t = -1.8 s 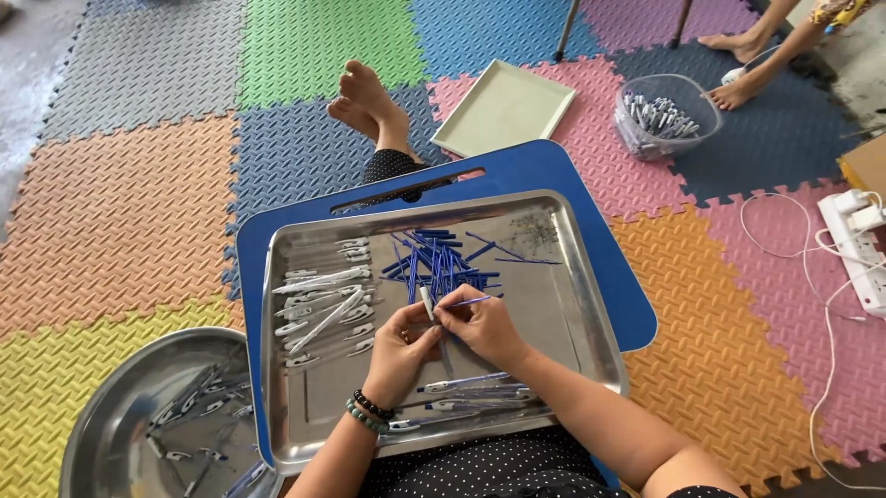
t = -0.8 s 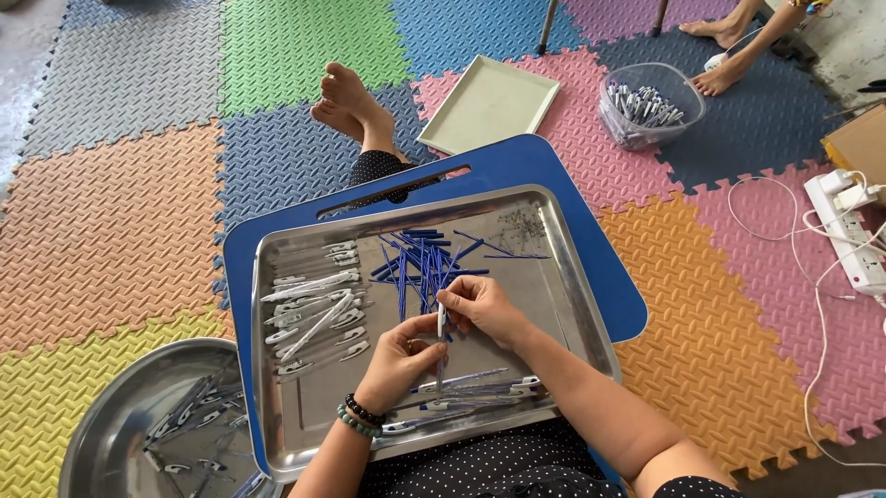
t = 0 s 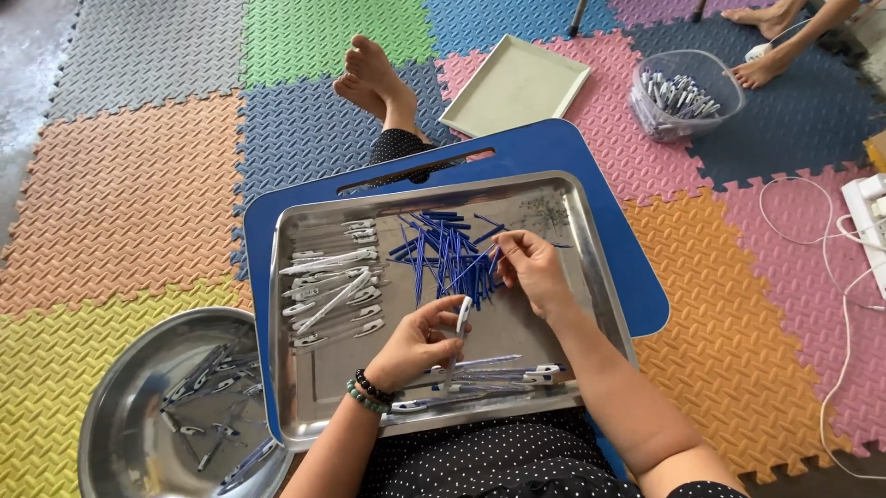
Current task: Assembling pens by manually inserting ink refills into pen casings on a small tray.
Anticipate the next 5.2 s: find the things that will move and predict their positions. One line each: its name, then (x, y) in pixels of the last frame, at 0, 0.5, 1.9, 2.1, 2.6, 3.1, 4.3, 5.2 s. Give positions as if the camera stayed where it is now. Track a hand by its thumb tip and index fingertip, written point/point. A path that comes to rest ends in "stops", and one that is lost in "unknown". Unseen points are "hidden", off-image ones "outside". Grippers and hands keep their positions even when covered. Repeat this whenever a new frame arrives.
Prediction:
clear pen casing with white clip: (460, 329) (439, 336) (418, 318) (414, 322) (350, 259) hidden hidden hidden
clear pen casing with white clip: (478, 362) (478, 362) (478, 362) (478, 362) (478, 362) (478, 362) (483, 360) (452, 316)
blue ink refill: hidden (468, 272) (467, 277) (466, 275) (564, 212) (549, 223) (512, 250) (471, 275)
left hand: (461, 345)/(462, 299) (439, 310)/(447, 295) (423, 301)/(436, 301) (422, 302)/(433, 300) (341, 271)/(350, 255) (379, 266)/(362, 235) (462, 363)/(459, 361) (426, 284)/(431, 268)
right hand: (503, 232)/(495, 240) (464, 274)/(446, 281) (469, 277)/(462, 283) (461, 285)/(458, 284) (540, 217)/(544, 217) (533, 228)/(540, 224) (515, 255)/(517, 251) (459, 293)/(465, 297)

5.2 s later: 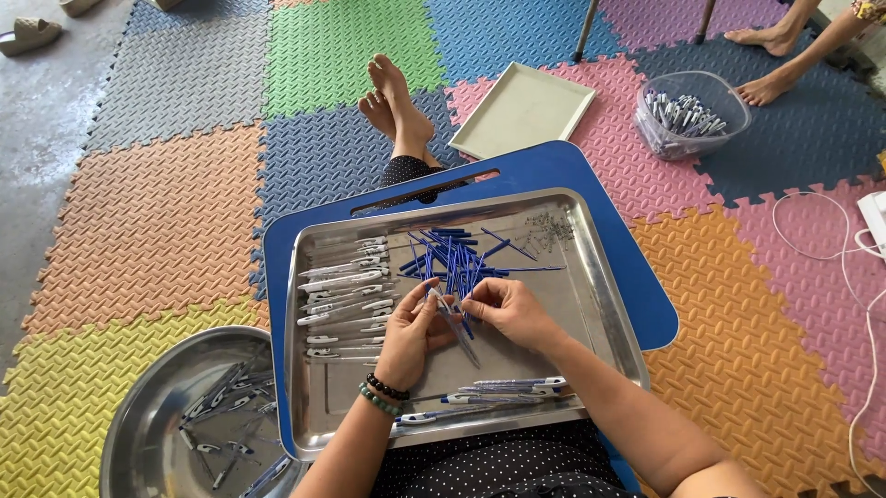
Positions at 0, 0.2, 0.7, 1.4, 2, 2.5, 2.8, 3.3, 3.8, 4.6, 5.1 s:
clear pen casing with white clip: (454, 326) (452, 328) (455, 328) (455, 324) (457, 325) (456, 325) (464, 333) (471, 337) (472, 344) (462, 341) (451, 346)
blue ink refill: (473, 286) (479, 277) (492, 282) (494, 288) (491, 299) (489, 280) hidden hidden hidden hidden hidden
blue pen plunger: hidden hidden hidden hidden hidden hidden hidden (476, 297) (478, 301) (482, 273) hidden
left hand: (430, 296)/(435, 280) (439, 306)/(436, 284) (452, 319)/(449, 291) (454, 319)/(449, 291) (457, 318)/(449, 293) (456, 316)/(451, 293) (468, 330)/(466, 302) (473, 341)/(475, 313) (473, 349)/(476, 321) (464, 339)/(462, 294) (451, 323)/(459, 311)
right hand: (463, 304)/(468, 308) (471, 288)/(471, 300) (468, 297)/(468, 294) (463, 304)/(465, 295) (457, 313)/(464, 305) (470, 295)/(474, 261) (477, 282)/(471, 274) (476, 292)/(477, 300) (470, 293)/(479, 305) (478, 279)/(483, 266) (468, 298)/(462, 311)

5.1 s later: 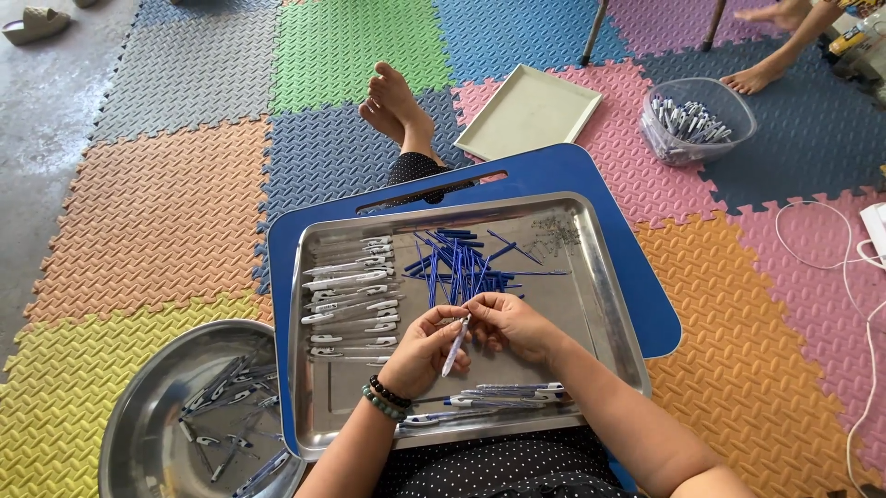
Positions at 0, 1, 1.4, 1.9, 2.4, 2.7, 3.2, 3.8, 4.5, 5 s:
clear pen casing with white clip: (455, 347) (459, 358) (447, 350) (353, 306) hidden hidden hidden hidden hidden hidden
clear pen casing with white clip: hidden hidden hidden (515, 392) (515, 392) (514, 392) (495, 355) (472, 295) (468, 319) (465, 320)
clear pen casing with white clip: (523, 387) (523, 387) (523, 387) (523, 387) (523, 387) (523, 387) (519, 359) stops
blue ink refill: hidden (482, 292) (504, 273) (563, 240) (570, 238) (561, 243) (565, 240) (536, 249) (498, 280) (502, 284)
left hand: (455, 324)/(463, 312) (460, 331)/(465, 316) (453, 323)/(461, 300) (368, 317)/(376, 306) (455, 363)/(453, 357) (472, 398)/(473, 387) (463, 365)/(467, 355) (442, 329)/(451, 315) (466, 320)/(471, 293) (461, 318)/(465, 293)
right hand: (472, 299)/(466, 311) (480, 295)/(473, 297) (502, 274)/(499, 274) (553, 240)/(552, 240) (555, 243)/(556, 240) (545, 249)/(543, 245) (547, 246)/(542, 246) (529, 252)/(517, 260) (482, 291)/(484, 286) (481, 296)/(486, 290)

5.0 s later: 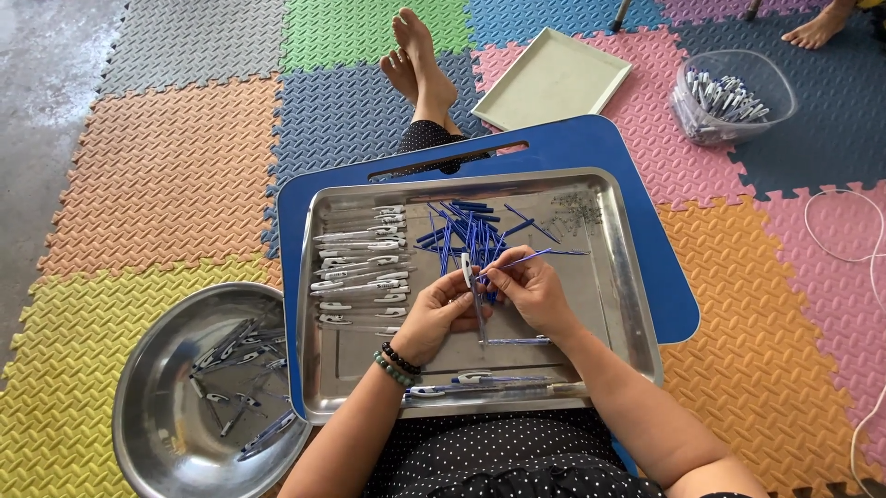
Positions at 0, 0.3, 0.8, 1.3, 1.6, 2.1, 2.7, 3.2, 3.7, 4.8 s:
clear pen casing with white clip: (473, 296) (475, 297) (477, 297) (471, 295) (485, 313) (485, 336) (479, 325) (469, 297) (349, 259) (343, 268)
clear pen casing with white clip: (523, 340) (523, 340) (523, 340) (523, 340) (523, 340) (523, 340) (523, 340) (523, 340) (523, 340) (464, 282)
blue ink refill: (515, 261) (514, 267) (510, 273) (499, 246) hidden hidden hidden hidden hidden hidden
blue ink refill: hidden hidden hidden hidden hidden (517, 268) (507, 252) (551, 233) (622, 210) (552, 225)
blue pen plunger: hidden hidden hidden hidden (490, 266) (557, 232) hidden hidden hidden hidden
left hand: (470, 295)/(475, 269) (471, 295)/(476, 271) (474, 296)/(476, 272) (468, 293)/(469, 267) (482, 313)/(490, 284) (483, 334)/(500, 298) (476, 318)/(484, 280) (469, 296)/(472, 273) (349, 269)/(363, 252) (464, 293)/(459, 261)
right hand: (492, 273)/(498, 267) (483, 280)/(490, 273) (474, 284)/(483, 279) (492, 276)/(503, 232) (495, 261)/(490, 272) (581, 217)/(568, 219) (500, 255)/(495, 267) (552, 226)/(544, 232) (616, 205)/(609, 205) (544, 229)/(536, 240)

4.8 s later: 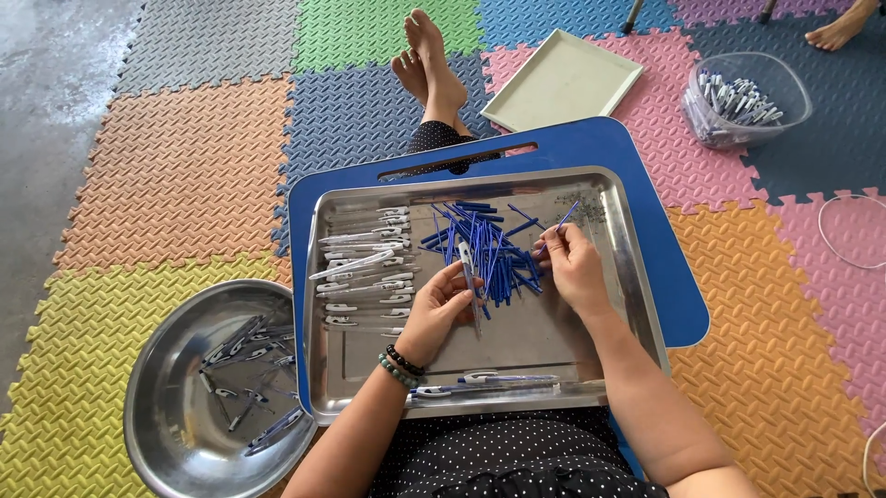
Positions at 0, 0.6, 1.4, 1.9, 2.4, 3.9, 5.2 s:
clear pen casing with white clip: (469, 281) (478, 295) (478, 295) (487, 305) (489, 304) (453, 307) (371, 293)
blue ink refill: (558, 225) (517, 263) (508, 289) hidden hidden hidden hidden
blue ink refill: hidden hidden hidden hidden hidden (504, 276) (612, 233)
left hand: (469, 292)/(465, 260) (477, 297)/(481, 274) (477, 297)/(480, 273) (482, 308)/(490, 280) (480, 315)/(496, 289) (454, 289)/(468, 284) (373, 309)/(382, 296)
right hand: (550, 229)/(543, 240) (489, 276)/(493, 271) (483, 284)/(481, 282) (503, 246)/(493, 260) (510, 243)/(508, 257) (499, 267)/(486, 262) (609, 230)/(601, 233)

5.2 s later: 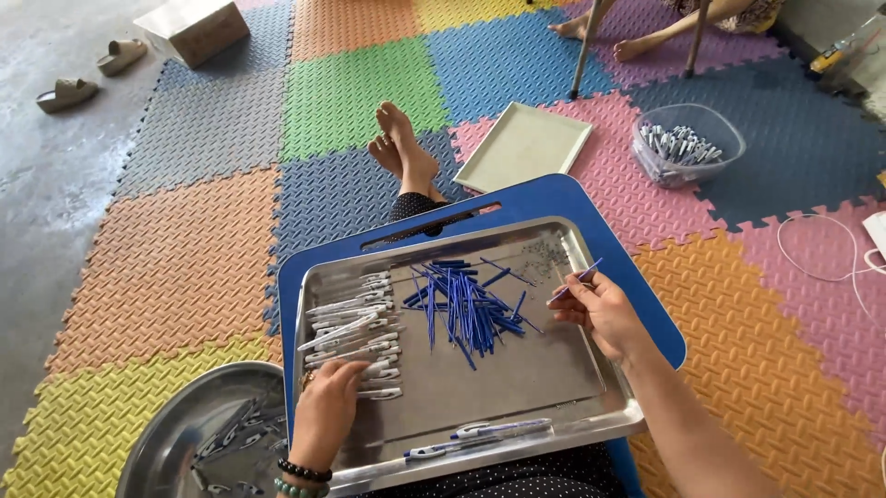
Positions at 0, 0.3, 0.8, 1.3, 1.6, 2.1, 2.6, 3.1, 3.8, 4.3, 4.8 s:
clear pen casing with white clip: (353, 364) (354, 377) (360, 381) hidden hidden hidden hidden hidden hidden hidden hidden
clear pen casing with white clip: (451, 447) (451, 447) (451, 447) (466, 444) (469, 437) (458, 431) (448, 424) (415, 367) (429, 353) (438, 349) (446, 353)
blue ink refill: (576, 281) (557, 280) (567, 269) (572, 322) (575, 385) (565, 390) (556, 303) (504, 273) (525, 293) (480, 298) (470, 318)
left hand: (358, 379)/(367, 366) (363, 391)/(372, 379) (385, 395)/(386, 375) (455, 450)/(458, 437) (456, 446)/(457, 431) (447, 444)/(442, 429) (439, 434)/(433, 427) (400, 391)/(405, 372) (422, 356)/(411, 349) (441, 346)/(431, 313) (451, 356)/(443, 324)
right hand: (572, 278)/(566, 281) (554, 275)/(549, 279) (564, 269)/(570, 271) (583, 324)/(562, 320) (584, 407)/(578, 395) (564, 403)/(568, 396) (561, 313)/(565, 307) (509, 284)/(507, 273) (530, 304)/(535, 298) (482, 278)/(466, 301) (451, 336)/(454, 327)

